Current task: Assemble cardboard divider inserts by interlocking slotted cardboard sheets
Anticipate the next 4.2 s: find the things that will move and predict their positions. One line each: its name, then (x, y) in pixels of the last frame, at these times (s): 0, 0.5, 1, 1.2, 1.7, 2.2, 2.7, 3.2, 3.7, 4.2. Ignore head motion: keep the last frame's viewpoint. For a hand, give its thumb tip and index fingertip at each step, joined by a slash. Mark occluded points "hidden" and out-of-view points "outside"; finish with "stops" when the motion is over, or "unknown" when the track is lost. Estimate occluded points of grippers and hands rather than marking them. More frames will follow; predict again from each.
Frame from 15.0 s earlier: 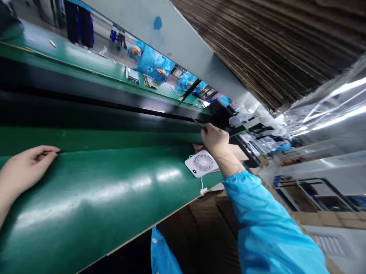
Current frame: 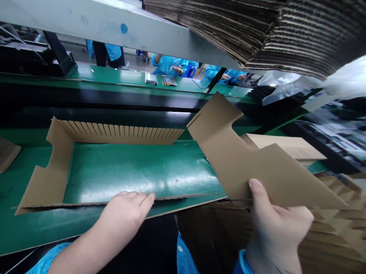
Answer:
notched cardboard end panel: (246, 164) (215, 153) (215, 154) (220, 156) (214, 159) (203, 161) (201, 161) (201, 161) (201, 163) (196, 162)
partly assembled slotted cardboard divider frame: (97, 167) (95, 170) (100, 170) (100, 169) (100, 170) (102, 168) stops
left hand: (138, 200)/(152, 197) (140, 199)/(149, 195) (141, 198)/(148, 193) (142, 197)/(148, 193) (145, 197)/(148, 193) (146, 196)/(148, 192) (147, 196)/(148, 192) (146, 195)/(148, 190) stops
right hand: (248, 179)/(254, 180) (222, 170)/(227, 171) (223, 171)/(225, 169) (226, 172)/(229, 172) (220, 175)/(223, 174) (207, 176)/(209, 175) (210, 177)/(208, 173) (217, 178)/(213, 190) (219, 181)/(227, 202) (213, 183)/(214, 193)

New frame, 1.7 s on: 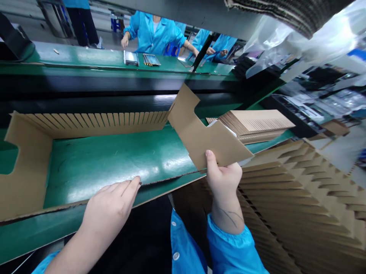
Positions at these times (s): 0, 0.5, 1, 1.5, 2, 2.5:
notched cardboard end panel: (201, 139) (191, 142) (189, 143) (189, 143) (189, 144) (184, 144)
right hand: (207, 153)/(210, 152) (196, 157)/(198, 156) (198, 157)/(196, 154) (204, 157)/(201, 168) (207, 160)/(215, 178) (201, 163)/(203, 172)

